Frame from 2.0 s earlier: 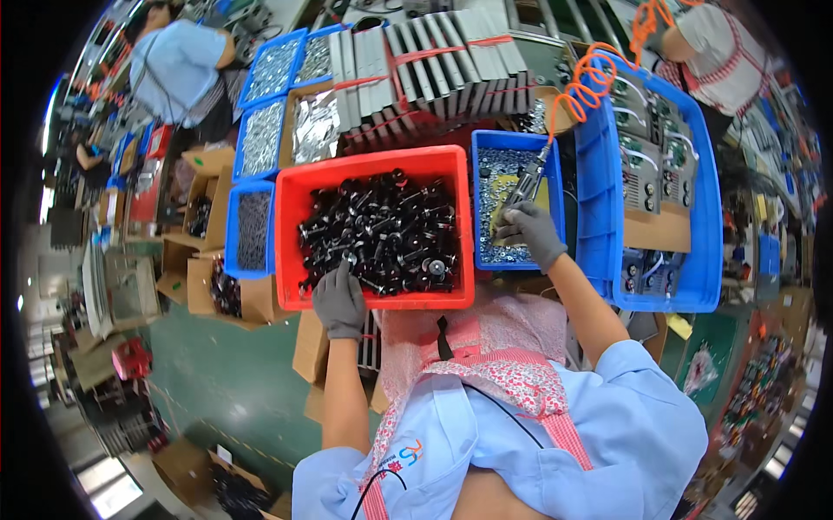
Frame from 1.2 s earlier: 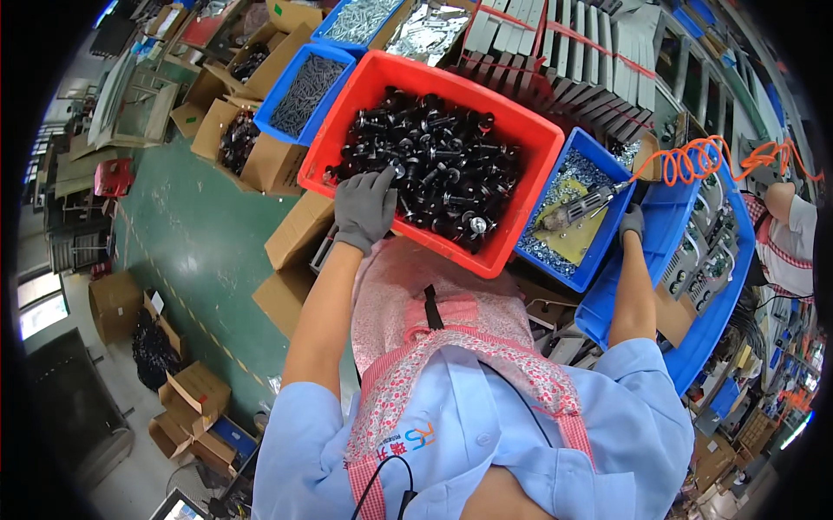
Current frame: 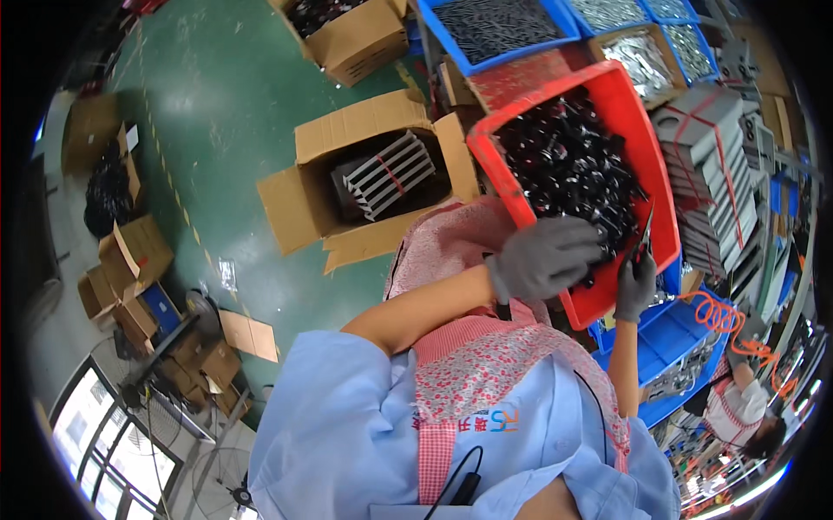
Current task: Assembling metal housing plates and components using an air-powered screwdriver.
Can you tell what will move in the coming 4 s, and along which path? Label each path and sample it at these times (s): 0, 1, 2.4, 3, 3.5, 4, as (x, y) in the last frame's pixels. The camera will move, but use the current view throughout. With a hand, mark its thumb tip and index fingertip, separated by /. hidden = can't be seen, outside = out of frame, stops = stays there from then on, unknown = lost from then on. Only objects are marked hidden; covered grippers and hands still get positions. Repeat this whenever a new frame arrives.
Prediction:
scissors: (644, 243) (651, 274) (644, 336) (607, 258) (635, 224) (632, 308)
bundle of grey metal plates: (387, 175) (387, 172) (625, 176) (632, 178) (625, 175) (619, 172)
red plastic strap: (389, 173) (372, 170) (650, 208) (659, 216) (645, 188) (645, 188)
left hand: (578, 266)/(590, 250) (383, 200)/(383, 199) (590, 110)/(586, 104) (583, 147)/(614, 105) (567, 172)/(615, 139) (565, 164)/(606, 127)
right hand: (627, 259)/(639, 249) (635, 287)/(652, 276) (641, 325)/(636, 324) (603, 268)/(590, 272) (635, 219)/(611, 236) (625, 301)/(616, 305)

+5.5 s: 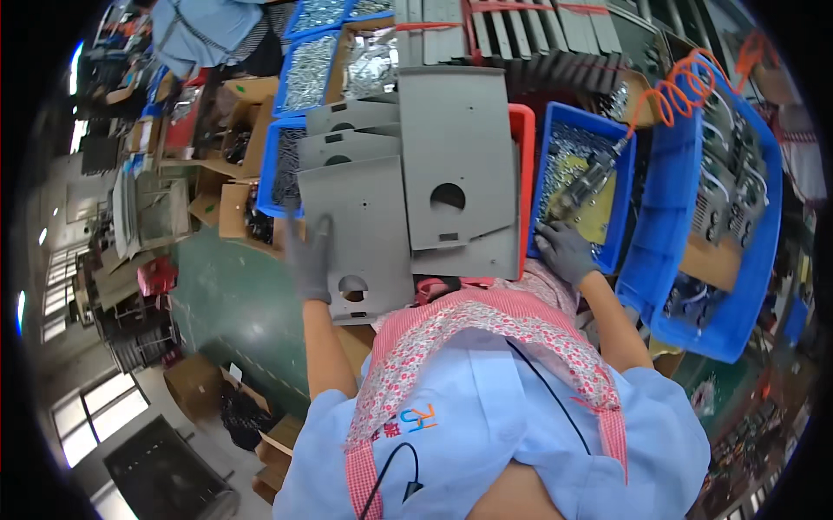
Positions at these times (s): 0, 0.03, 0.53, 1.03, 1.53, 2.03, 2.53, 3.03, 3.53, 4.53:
bundle of grey metal plates: (357, 234) (357, 237) (355, 221) (354, 191) (360, 187) (361, 192) (359, 190) (365, 189) (362, 195) (363, 186)
left hand: (332, 213)/(300, 200) (327, 222)/(300, 211) (325, 197)/(320, 195) (324, 148)/(317, 155) (326, 143)/(328, 150) (326, 146)/(327, 152) (323, 148)/(326, 155) (324, 147)/(329, 152) (325, 160)/(317, 151) (317, 150)/(326, 145)
right hand: (540, 240)/(540, 229) (539, 239)/(538, 228) (539, 244)/(540, 243) (567, 244)/(580, 246) (534, 240)/(544, 237) (545, 237)/(543, 231) (613, 202)/(611, 190) (601, 276)/(586, 270) (566, 251)/(566, 234) (448, 230)/(456, 203)

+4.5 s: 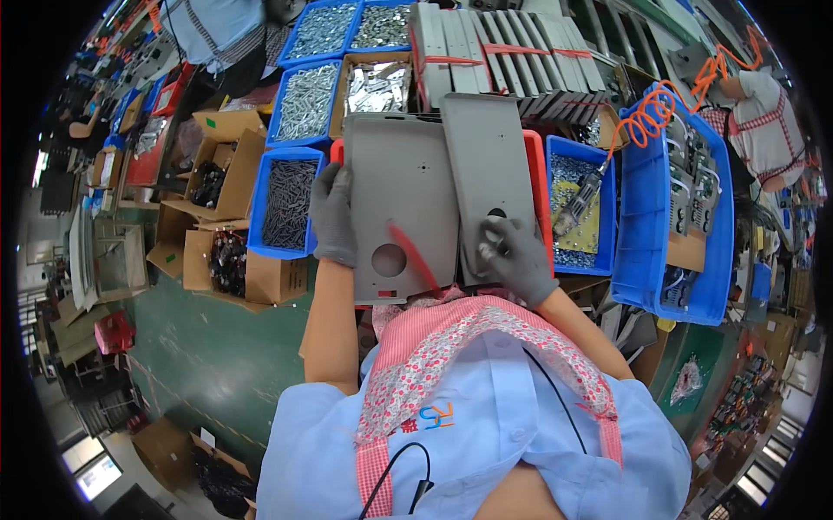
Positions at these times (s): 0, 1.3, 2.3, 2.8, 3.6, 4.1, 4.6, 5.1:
bundle of grey metal plates: (401, 208) (391, 198) (370, 174) (479, 60) (500, 60) stops
grey metal plate with round hole: (488, 182) (492, 173) (555, 91) (558, 65) (571, 79) stops
grey metal plate with round hole: (520, 269) (520, 269) (520, 269) (520, 269) (490, 213) (513, 203) (640, 216) (637, 208)
red plastic strap: (413, 256) (413, 256) (413, 256) (413, 256) (415, 245) (407, 251) (503, 187) (503, 187)
left hand: (348, 168)/(348, 167) (377, 227)/(352, 209) (336, 209)/(349, 190) (462, 60)/(452, 59) (392, 213)/(393, 204) (381, 229)/(380, 221) (449, 214)/(448, 203) (520, 258)/(507, 244)
right hand: (487, 250)/(491, 225) (469, 233)/(499, 198) (537, 143)/(545, 112) (529, 89)/(528, 81) (466, 188)/(466, 173) (507, 211)/(508, 184) (706, 218)/(691, 221) (666, 232)/(652, 233)

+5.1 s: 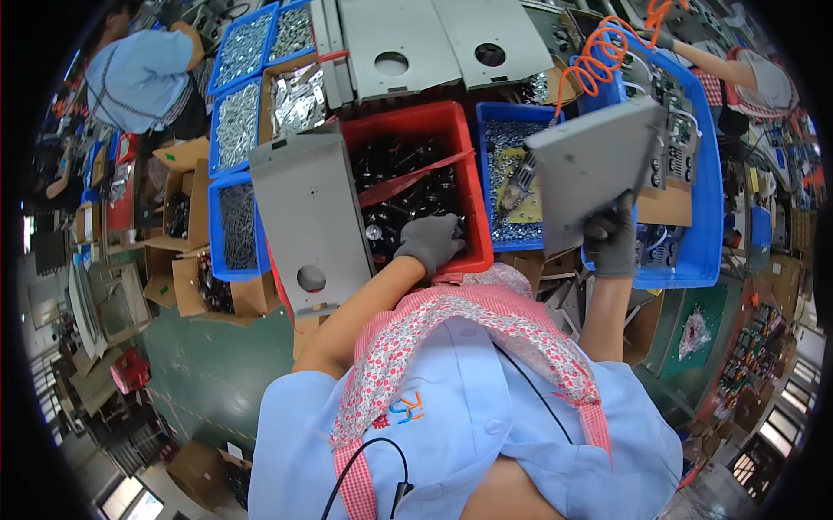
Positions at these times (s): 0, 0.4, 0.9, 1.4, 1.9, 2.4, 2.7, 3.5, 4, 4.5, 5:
air-powered screwdriver: (519, 183) (519, 183) (519, 183) (519, 183) (530, 169) (529, 167) (546, 171) (605, 190) (606, 219) (584, 183) (588, 203)
grey metal plate with round hole: (592, 169) (508, 188) (488, 206) (490, 219) (407, 142) (428, 163) (404, 177) (475, 205) (476, 211) (468, 200) (461, 199)
left hand: (465, 242)/(451, 229) (443, 198)/(448, 187) (427, 205)/(445, 207) (440, 236)/(445, 220) (359, 219)/(372, 204) (385, 229)/(391, 215) (373, 245)/(373, 226) (456, 248)/(456, 230) (461, 254)/(459, 239) (453, 242)/(449, 225) (454, 244)/(450, 227)
right hand: (632, 193)/(615, 196) (570, 185)/(562, 190) (536, 176)/(527, 192) (550, 198)/(536, 200) (525, 160)/(551, 158) (507, 168)/(550, 159) (537, 161)/(540, 155) (568, 189)/(577, 152) (560, 204)/(566, 168) (632, 151)/(618, 137) (587, 181)/(576, 146)

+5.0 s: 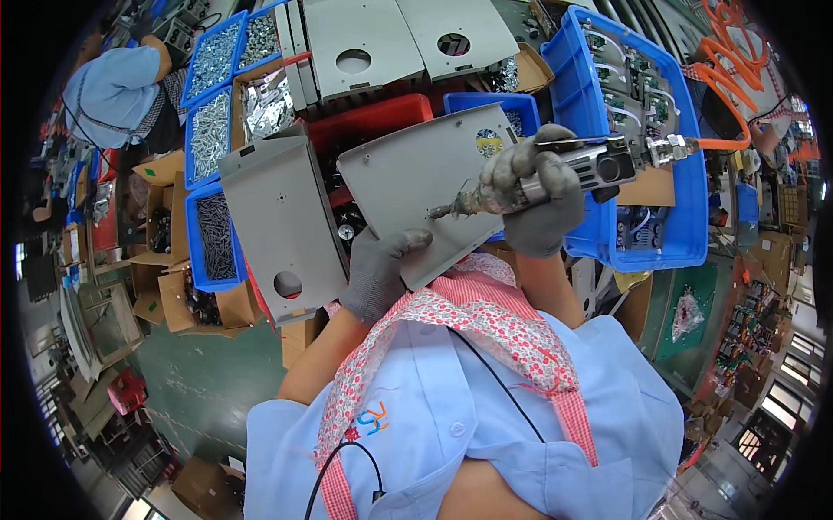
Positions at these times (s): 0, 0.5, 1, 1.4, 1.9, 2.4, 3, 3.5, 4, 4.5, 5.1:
air-powered screwdriver: (547, 178) (547, 211) (561, 222) (540, 268) (545, 273) (514, 203) (520, 188) (543, 204) (561, 217) (548, 204) (534, 203)
grey metal plate with round hole: (427, 191) (432, 191) (442, 180) (529, 159) hidden hidden hidden hidden hidden hidden hidden
grey metal plate with round hole: (280, 225) (280, 225) (280, 225) (280, 225) (280, 225) (277, 226) (252, 237) (399, 350) (515, 154) (478, 155) (455, 175)
left hand: (423, 237)/(419, 221) (427, 236)/(425, 219) (421, 233)/(423, 219) (390, 210)/(398, 201) (532, 212)/(539, 188) (241, 212)/(208, 204) (221, 153)/(213, 144) (516, 144)/(539, 130) (435, 227)/(418, 211) (369, 214)/(369, 201) (378, 172)/(390, 150)
right hand: (554, 160)/(540, 126) (495, 204)/(512, 161) (507, 212)/(523, 176) (533, 340)/(539, 316) (468, 290)/(495, 280) (488, 204)/(476, 168) (512, 186)/(489, 164) (511, 178)/(476, 174) (574, 192)/(552, 183) (551, 188)/(533, 180) (524, 192)/(515, 186)

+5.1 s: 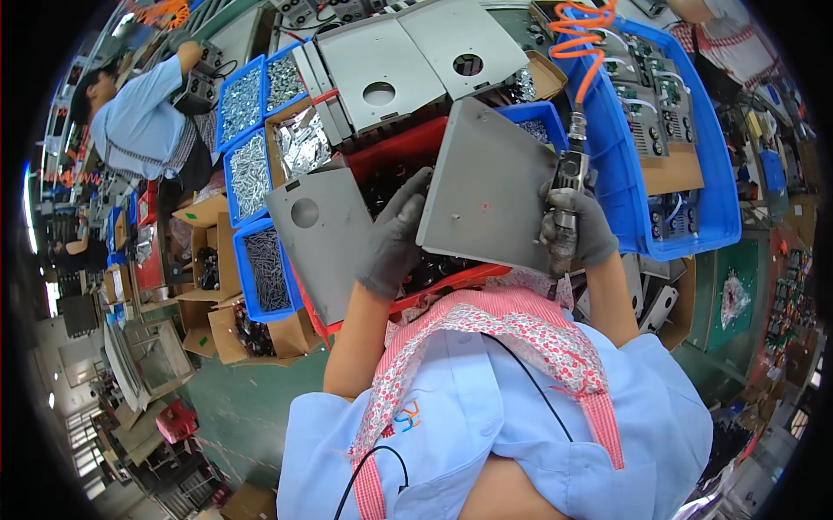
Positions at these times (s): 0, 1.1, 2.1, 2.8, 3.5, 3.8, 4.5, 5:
air-powered screwdriver: (568, 205) (624, 189) (567, 159) (574, 157) (589, 200) (600, 219) (606, 249) (570, 260)
grey metal plate with round hole: (489, 186) (456, 185) (428, 185) (437, 187) (475, 200) (481, 203) (555, 169) (651, 311)
left hand: (419, 194)/(427, 172) (391, 243)/(396, 227) (397, 249)/(399, 236) (418, 241)/(410, 217) (466, 240)/(457, 229) (468, 243)/(461, 227) (484, 231)/(486, 205) (602, 300)/(601, 288)
right hand: (556, 196)/(548, 192) (620, 174)/(598, 161) (544, 157)/(553, 146) (552, 150)/(560, 139) (574, 203)/(571, 164) (577, 221)/(579, 182) (565, 257)/(587, 233) (529, 301)/(542, 271)

